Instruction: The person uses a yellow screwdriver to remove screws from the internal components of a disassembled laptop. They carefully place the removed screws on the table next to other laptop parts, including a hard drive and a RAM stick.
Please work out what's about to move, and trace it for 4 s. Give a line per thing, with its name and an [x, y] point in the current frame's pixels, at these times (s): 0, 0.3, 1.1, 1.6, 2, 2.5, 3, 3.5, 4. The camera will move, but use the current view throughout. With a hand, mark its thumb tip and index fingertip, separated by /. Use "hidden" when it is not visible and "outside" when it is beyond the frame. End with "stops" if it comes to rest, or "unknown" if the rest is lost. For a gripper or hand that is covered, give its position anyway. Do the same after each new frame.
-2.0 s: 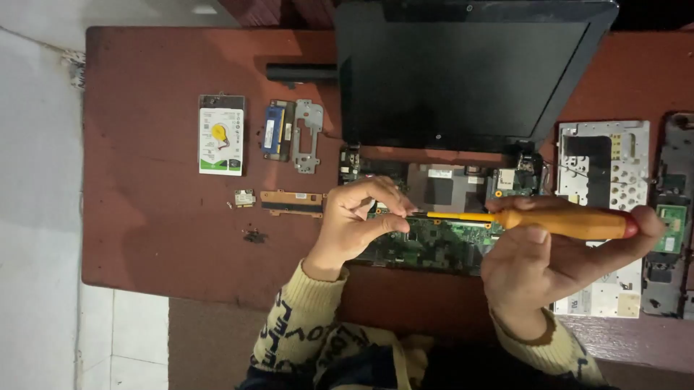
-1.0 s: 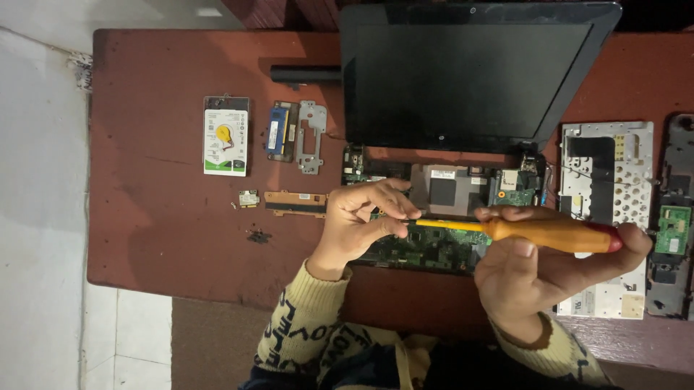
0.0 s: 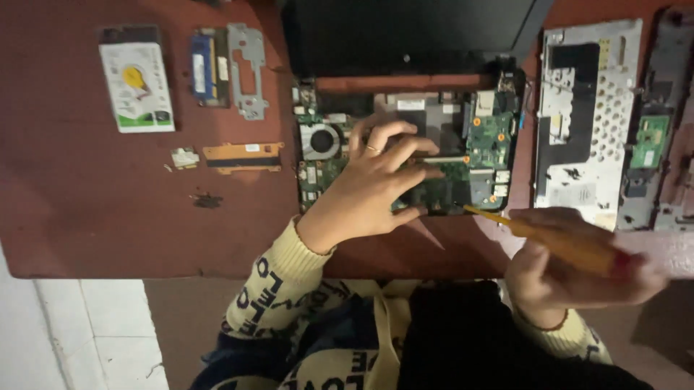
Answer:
yellow screwdriver with red cap: [548, 237] [516, 246] [473, 239] [467, 219] [478, 227] [464, 237] [467, 226] [470, 231] [470, 233]
left hand: [421, 212]/[434, 177] [426, 222]/[438, 181] [423, 207]/[439, 177] [459, 231]/[492, 206] [460, 264]/[495, 217] [459, 248]/[480, 240] [465, 247]/[486, 230] [465, 260]/[497, 206] [444, 276]/[496, 216]
right hand: [546, 245]/[654, 257] [506, 261]/[539, 249] [494, 266]/[501, 232] [501, 326]/[472, 240] [472, 268]/[494, 245] [506, 266]/[482, 274] [487, 286]/[475, 235] [466, 270]/[486, 237] [495, 269]/[490, 261]

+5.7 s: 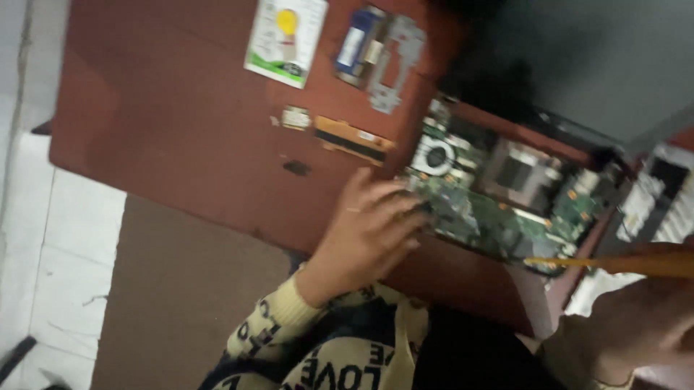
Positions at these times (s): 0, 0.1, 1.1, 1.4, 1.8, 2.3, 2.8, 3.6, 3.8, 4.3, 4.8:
yellow screwdriver with red cap: [620, 263] [579, 246] [569, 215] [615, 193] [689, 244] [656, 263] [608, 262] [660, 235] [630, 192] [560, 122] [524, 134]
small black screw: hidden hidden hidden hidden [573, 179] [557, 171] [529, 166] [544, 179] hidden hidden hidden
left hand: [416, 240]/[423, 215] [355, 205]/[352, 183] [315, 145]/[317, 148] [492, 178]/[489, 171] [565, 171]/[573, 131] [556, 166]/[561, 119] [520, 169]/[533, 160] [449, 129]/[458, 104] [420, 137]/[429, 119] [428, 168]/[436, 126] [426, 164]/[435, 127]
right hand: outside/[646, 268] [670, 243]/[618, 245] [648, 205]/[656, 182] [654, 191]/outside outside [667, 277]/outside [611, 281]/outside outside [666, 209]/outside [573, 133]/[668, 89] [523, 151]/[573, 123]

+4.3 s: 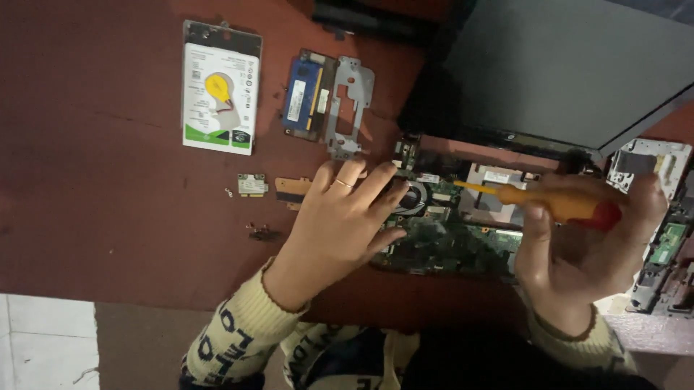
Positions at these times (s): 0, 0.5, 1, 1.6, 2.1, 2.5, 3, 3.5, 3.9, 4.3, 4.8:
yellow screwdriver with red cap: [531, 199] [495, 206] [482, 212] [520, 226] [520, 224] [519, 205] [519, 200] [535, 215] [507, 209] [513, 241] [497, 202]
left hand: [402, 227]/[402, 184] [398, 224]/[400, 185] [408, 215]/[411, 186] [491, 210]/[529, 202] [498, 222]/[508, 209] [511, 215]/[516, 189] [489, 219]/[494, 201] [500, 199]/[534, 186] [507, 224]/[486, 181] [498, 223]/[505, 215] [480, 202]/[479, 192]
right hand: [545, 198]/[643, 184] [497, 214]/[546, 209] [521, 252]/[489, 201] [559, 254]/[543, 232] [516, 249]/[548, 197] [486, 211]/[556, 229] [537, 222]/[513, 191] [538, 266]/[552, 179] [495, 244]/[510, 208] [536, 261]/[503, 244] [502, 224]/[519, 191]

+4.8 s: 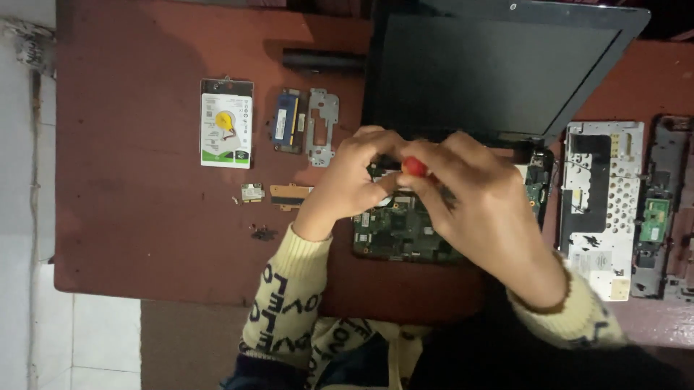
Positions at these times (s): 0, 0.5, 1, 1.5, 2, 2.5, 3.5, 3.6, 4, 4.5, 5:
yellow screwdriver with red cap: [411, 166] [433, 190] [432, 182] [432, 180] [420, 178] [459, 196] [542, 190] [532, 197] [526, 205] [499, 224] [511, 224]
left hand: [409, 173]/[407, 165] [424, 182]/[435, 123] [383, 214]/[348, 149] [228, 239]/[227, 229] [241, 227]/[242, 227] [225, 225]/[233, 228] [428, 147]/[439, 143] [426, 149]/[435, 144] [428, 156]/[436, 149] [428, 158]/[436, 152] [446, 177]/[444, 135]
right hand: [407, 177]/[408, 146] [430, 210]/[415, 171] [431, 189]/[443, 166] [439, 176]/[468, 164] [431, 176]/[456, 161] [469, 191]/[501, 177] [561, 200]/[596, 208] [549, 204]/[588, 214] [536, 214]/[581, 226] [491, 234]/[542, 260] [513, 236]/[558, 262]

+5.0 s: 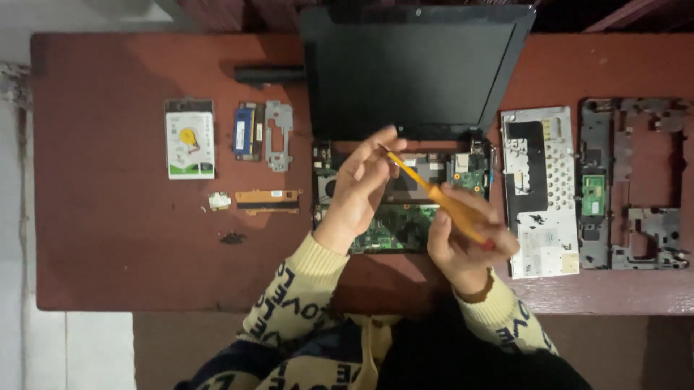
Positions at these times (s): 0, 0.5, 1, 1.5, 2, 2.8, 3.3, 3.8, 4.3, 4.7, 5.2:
yellow screwdriver with red cap: [440, 198] [434, 194] [410, 186] [389, 185] [380, 178] [391, 196] [384, 192] [381, 190] [378, 194] [379, 190] [387, 185]
left hand: [385, 163]/[383, 127] [354, 166]/[348, 148] [357, 175]/[349, 168] [360, 176]/[350, 169] [382, 190]/[388, 156] [395, 200]/[400, 169] [370, 193]/[393, 176] [371, 177]/[386, 170] [385, 185]/[385, 180] [387, 179]/[390, 178] [380, 185]/[391, 176]
right hand: [444, 209]/[481, 227] [437, 198]/[493, 193] [411, 194]/[448, 173] [386, 193]/[402, 171] [366, 187]/[375, 163] [385, 201]/[380, 188] [379, 201]/[386, 183] [391, 192]/[368, 176] [381, 201]/[371, 185] [386, 191]/[372, 175] [371, 200]/[379, 179]

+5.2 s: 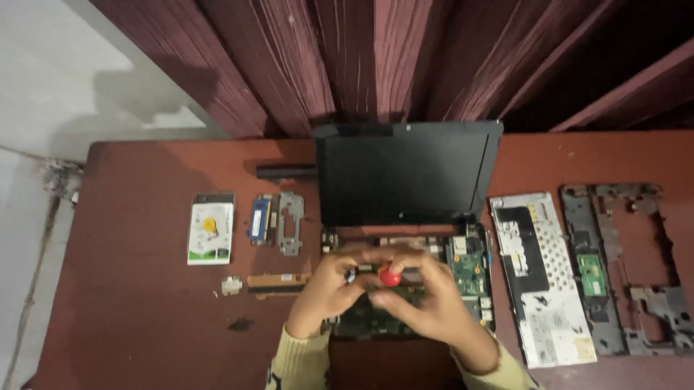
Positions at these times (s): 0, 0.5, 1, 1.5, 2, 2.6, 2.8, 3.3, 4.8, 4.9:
yellow screwdriver with red cap: [388, 275] [375, 264] [376, 269] [386, 271] [376, 263] [381, 262] [390, 265] [520, 307] [444, 303] [448, 304]
left hand: [381, 275]/[392, 264] [388, 279]/[390, 251] [379, 266]/[376, 257] [372, 271]/[395, 258] [362, 260]/[374, 249] [348, 263]/[360, 242] [346, 257]/[357, 243] [332, 240]/[341, 234] [242, 309]/[237, 316] [241, 308]/[237, 316]
right hand: [373, 291]/[380, 271] [377, 282]/[369, 279] [372, 282]/[361, 280] [368, 268]/[379, 259] [373, 274]/[364, 248] [384, 252]/[395, 243] [390, 248]/[407, 244] [554, 279]/[545, 260] [460, 270]/[451, 259] [463, 271]/[456, 259]

